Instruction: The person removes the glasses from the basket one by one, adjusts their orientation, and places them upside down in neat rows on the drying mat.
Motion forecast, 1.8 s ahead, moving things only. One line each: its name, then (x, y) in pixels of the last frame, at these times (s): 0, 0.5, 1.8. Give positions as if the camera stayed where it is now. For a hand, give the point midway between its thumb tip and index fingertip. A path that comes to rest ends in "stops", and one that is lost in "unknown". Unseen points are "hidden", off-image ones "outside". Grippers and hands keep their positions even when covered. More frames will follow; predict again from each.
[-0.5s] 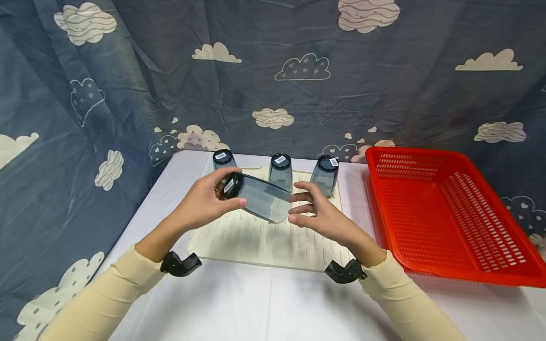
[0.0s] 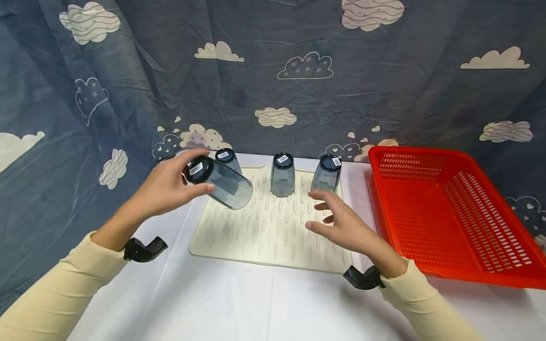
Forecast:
blue-gray translucent drinking glass: (220, 182) (212, 185) (228, 200)
left hand: (220, 169) (217, 172) (235, 186)
right hand: (315, 207) (344, 215) (369, 212)

